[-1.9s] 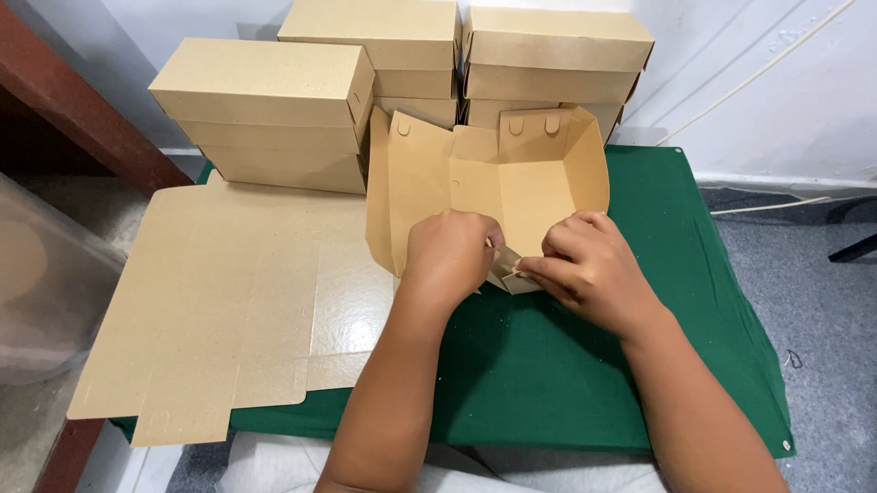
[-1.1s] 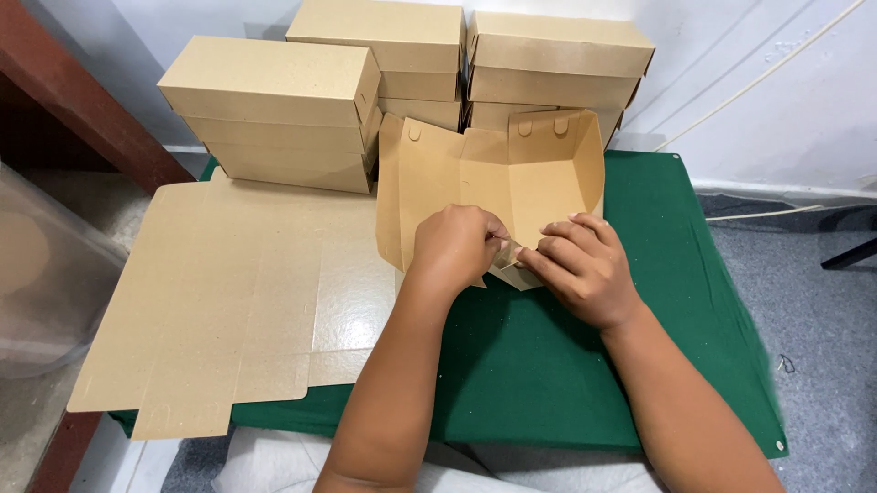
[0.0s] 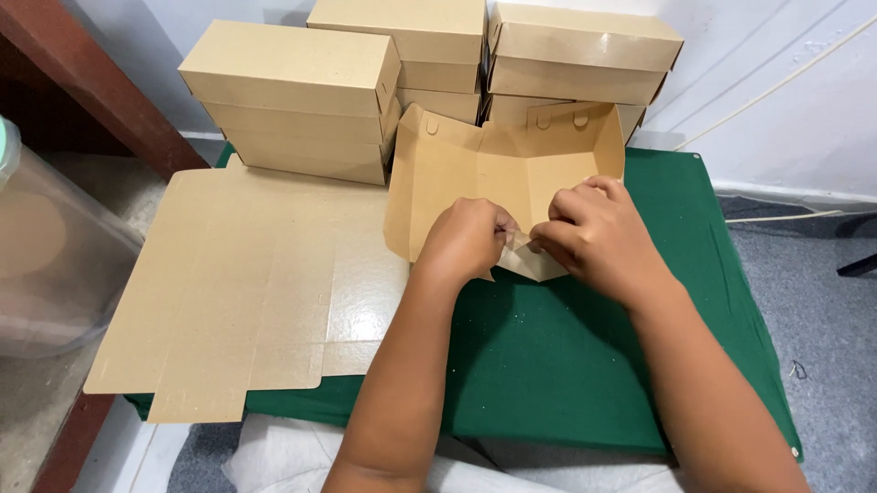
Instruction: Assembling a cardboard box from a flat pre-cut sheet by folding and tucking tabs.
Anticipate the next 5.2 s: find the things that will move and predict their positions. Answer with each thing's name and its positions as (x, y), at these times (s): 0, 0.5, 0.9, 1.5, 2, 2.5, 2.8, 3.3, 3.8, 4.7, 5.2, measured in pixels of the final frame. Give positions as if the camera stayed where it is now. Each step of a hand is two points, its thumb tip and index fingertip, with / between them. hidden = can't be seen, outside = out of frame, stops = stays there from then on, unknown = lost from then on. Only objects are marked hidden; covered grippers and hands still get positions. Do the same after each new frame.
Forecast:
right hand: (537, 226)/(548, 237) (527, 258)/(528, 264) (531, 250)/(527, 257) (530, 252)/(522, 256) (530, 251)/(523, 254) (525, 243)/(525, 249) (524, 252)/(526, 261) (526, 250)/(531, 251) (522, 258)/(519, 259) (522, 249)/(520, 256) (515, 248)/(517, 254)

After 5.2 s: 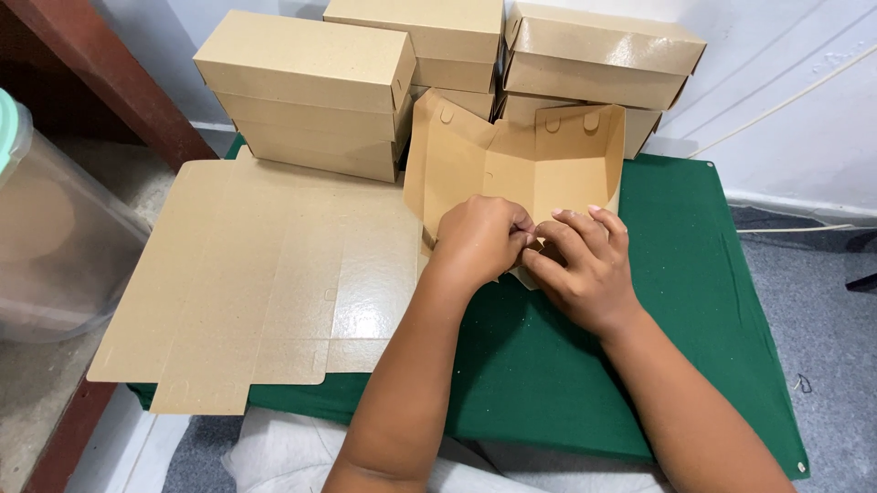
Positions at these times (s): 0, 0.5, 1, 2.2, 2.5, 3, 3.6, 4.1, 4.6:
brown cardboard box with hinged lid and locking tabs: (522, 181) (521, 180) (523, 181) (522, 184) (530, 192) (572, 225) (572, 233) (585, 162) (572, 175)
left hand: (522, 241)/(528, 238) (520, 237)/(527, 238) (523, 239)/(528, 239) (530, 250)/(539, 252) (520, 262)/(540, 255) (551, 305)/(563, 305) (561, 323)/(568, 322) (501, 220)/(522, 224) (599, 275)/(607, 231)
right hand: (526, 247)/(527, 254) (539, 252)/(539, 257) (535, 249)/(539, 253) (540, 244)/(558, 212) (646, 199)/(645, 172) (683, 175)/(681, 140) (697, 189)/(696, 166) (721, 195)/(719, 173) (669, 206)/(662, 184)

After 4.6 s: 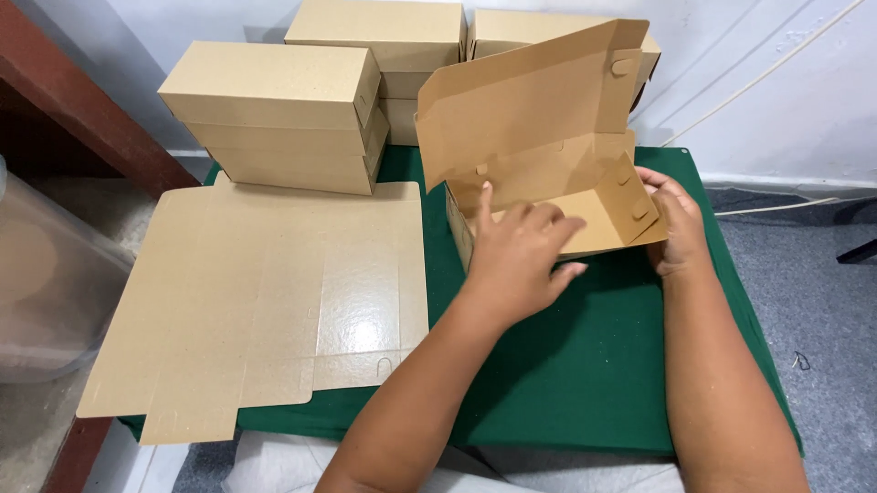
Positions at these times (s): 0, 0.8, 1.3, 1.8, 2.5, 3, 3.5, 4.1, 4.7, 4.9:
brown cardboard box with hinged lid and locking tabs: (548, 171) (538, 178) (532, 176) (519, 167) (501, 157) (485, 151) (506, 156) (527, 171) (528, 169) (542, 174)
left hand: (575, 270)/(579, 226) (633, 298)/(624, 259) (591, 252)/(587, 256) (579, 238)/(579, 238) (545, 215)/(535, 217) (527, 199)/(520, 203) (529, 194)/(526, 196) (512, 204)/(507, 202) (527, 215)/(517, 213) (539, 223)/(529, 220)
right hand: (645, 195)/(637, 174) (632, 184)/(634, 176) (631, 191)/(633, 181) (615, 220)/(621, 184) (597, 215)/(594, 207) (587, 226)/(576, 216) (579, 258)/(577, 250) (558, 288)/(548, 281) (562, 276)/(541, 270) (568, 285)/(548, 280)

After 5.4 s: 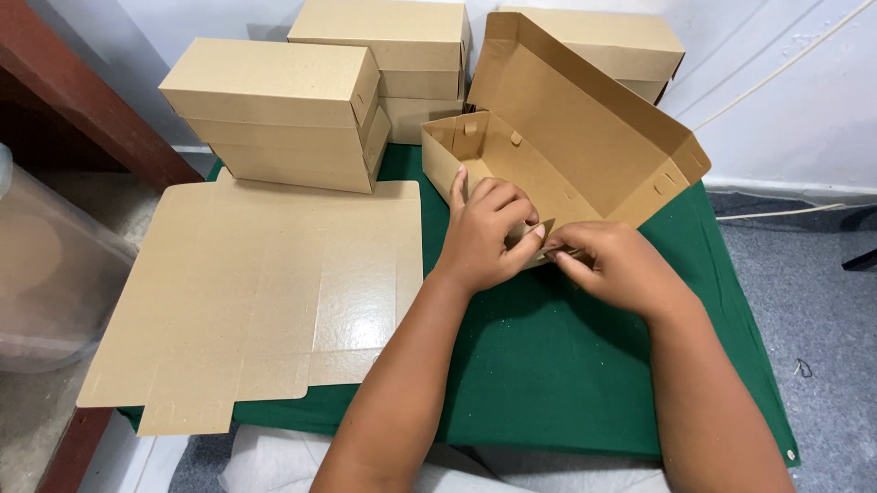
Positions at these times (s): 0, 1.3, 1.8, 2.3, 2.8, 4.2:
brown cardboard box with hinged lid and locking tabs: (545, 174) (539, 167) (542, 168) (541, 166) (542, 167) (522, 168)
left hand: (540, 227)/(530, 230) (524, 204)/(525, 209) (536, 209)/(535, 213) (537, 206)/(535, 213) (536, 219)/(529, 222) (505, 215)/(503, 215)
right hand: (559, 257)/(547, 252) (543, 228)/(551, 233) (551, 219)/(555, 228) (555, 215)/(557, 217) (566, 209)/(567, 210) (579, 255)/(565, 222)

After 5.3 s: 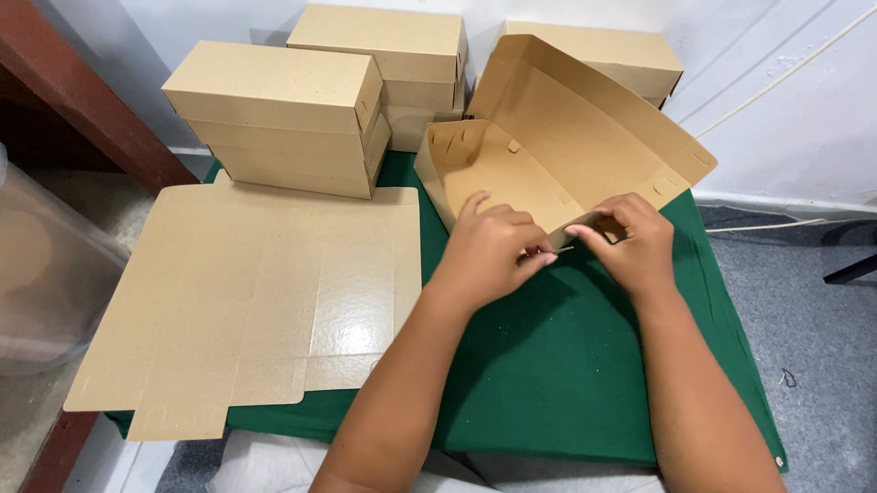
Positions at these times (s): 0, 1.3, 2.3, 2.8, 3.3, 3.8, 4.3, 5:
brown cardboard box with hinged lid and locking tabs: (537, 171) (506, 174) (493, 172) stops
left hand: (547, 260)/(543, 253) (518, 231)/(521, 227) (512, 231)/(518, 222) (513, 231)/(519, 224) (511, 231)/(517, 224) (520, 228)/(525, 221) (518, 227)/(523, 220) (533, 244)/(536, 228)
right hand: (570, 223)/(594, 214) (540, 253)/(541, 251) (539, 239)/(547, 257) (541, 232)/(543, 247) (542, 231)/(534, 237) (544, 223)/(543, 232) (549, 229)/(545, 236) (553, 230)/(593, 213)

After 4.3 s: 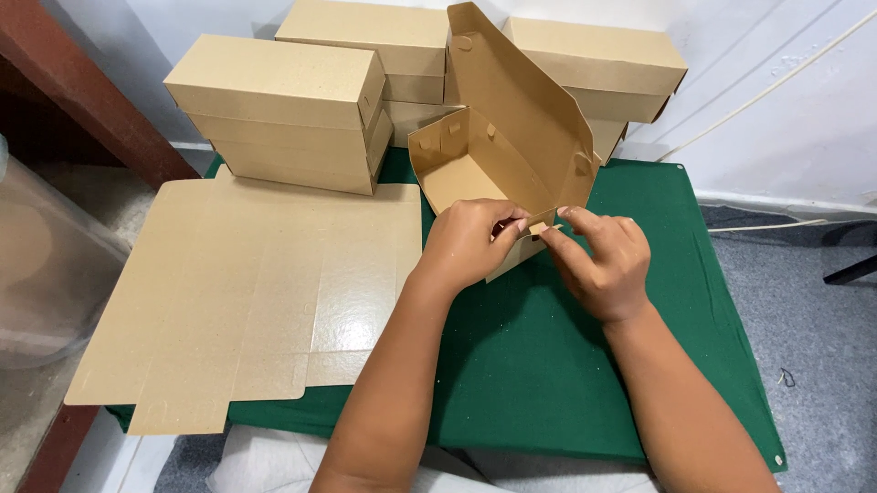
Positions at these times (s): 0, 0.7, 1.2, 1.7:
left hand: (521, 223)/(526, 216) (535, 240)/(539, 224) (556, 244)/(547, 231) (528, 194)/(535, 183)
right hand: (551, 225)/(547, 233) (556, 226)/(597, 210) (572, 234)/(587, 192) (569, 227)/(566, 200)

